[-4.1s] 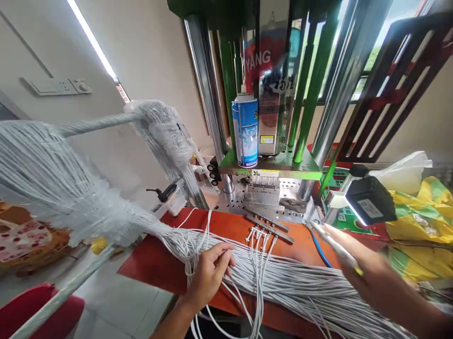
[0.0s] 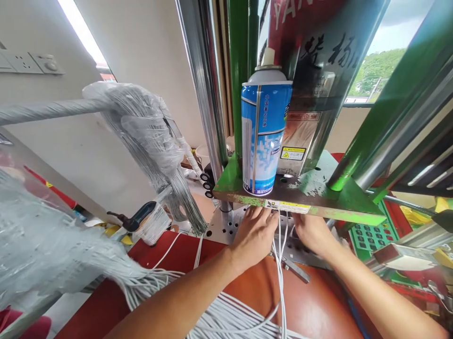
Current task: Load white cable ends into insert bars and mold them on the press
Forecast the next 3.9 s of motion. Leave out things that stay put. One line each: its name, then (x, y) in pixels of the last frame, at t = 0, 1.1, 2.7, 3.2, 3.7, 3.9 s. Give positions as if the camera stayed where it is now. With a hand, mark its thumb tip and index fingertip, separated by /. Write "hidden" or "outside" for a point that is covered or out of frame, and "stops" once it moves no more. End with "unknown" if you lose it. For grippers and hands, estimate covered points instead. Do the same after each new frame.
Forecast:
bunch of four white cables: (279, 247) (278, 263) (262, 261) stops
right hand: (290, 208)/(283, 204) (282, 214)/(276, 212) unknown

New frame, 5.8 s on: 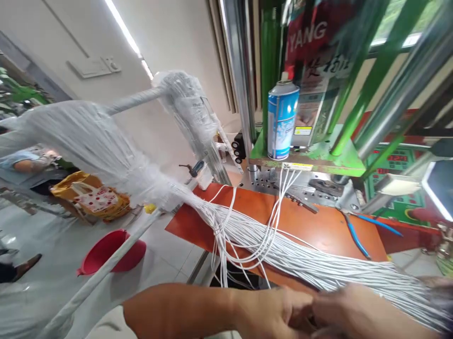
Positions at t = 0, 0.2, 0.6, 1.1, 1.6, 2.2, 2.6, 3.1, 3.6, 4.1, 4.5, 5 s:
metal insert bar: (297, 201) (297, 201) (297, 201) (304, 209) (306, 216) (304, 214) (309, 211) stops
bunch of four white cables: (308, 320) (311, 288) (316, 252) (288, 229) (288, 238) (288, 234) (282, 233) (284, 236) (287, 236) (285, 233) (283, 231) (282, 232)
left hand: outside (341, 301)/(328, 314) (356, 234)/(343, 244) (313, 208)/(305, 216) (315, 217)/(306, 227) (317, 215)/(305, 223) (308, 208)/(301, 216) (308, 209)/(303, 218) (306, 205)/(299, 216) (293, 207)/(282, 210) (302, 207)/(292, 213) (297, 205)/(290, 212)
right hand: (323, 331)/outside (337, 277)/(352, 292) (326, 207)/(323, 204) (314, 212)/(311, 212) (315, 223)/(316, 230) (314, 224)/(314, 230) (320, 219)/(316, 224) (317, 223)/(312, 225) (319, 223)/(315, 226) (322, 221)/(317, 224) (321, 221)/(319, 228) (321, 222)/(316, 228)

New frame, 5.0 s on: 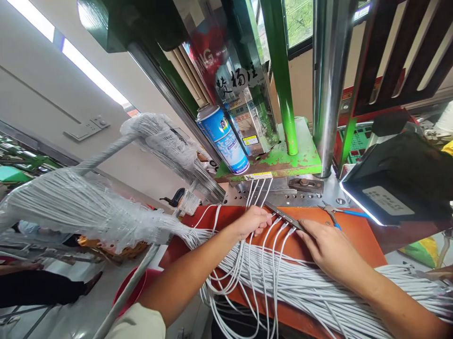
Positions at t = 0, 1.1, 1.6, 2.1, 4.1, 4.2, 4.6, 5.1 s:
metal insert bar: (287, 218) (285, 224) (282, 224) stops
bunch of four white cables: (254, 200) (254, 200) (254, 194) (250, 190) (280, 253) (281, 254) (266, 268) hidden
bunch of four white cables: (269, 247) (269, 252) (268, 262) stops
left hand: (275, 215)/(269, 224) (269, 212)/(266, 215) (267, 178)/(271, 181) (263, 172)/(265, 178) (265, 241)/(277, 238) (266, 242)/(278, 239) (264, 248)/(273, 244) unknown

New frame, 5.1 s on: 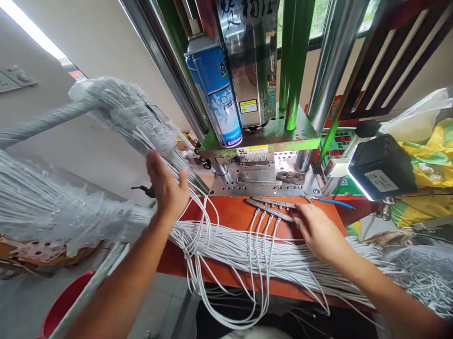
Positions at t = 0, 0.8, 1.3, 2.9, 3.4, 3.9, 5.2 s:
metal insert bar: (273, 202) (273, 202) (273, 202) (273, 202) (273, 202) (291, 206) (279, 204)
bunch of four white cables: (260, 240) (265, 190) (273, 193) (278, 197) stops
bunch of four white cables: hidden hidden hidden (205, 288) (209, 290) hidden (262, 299)

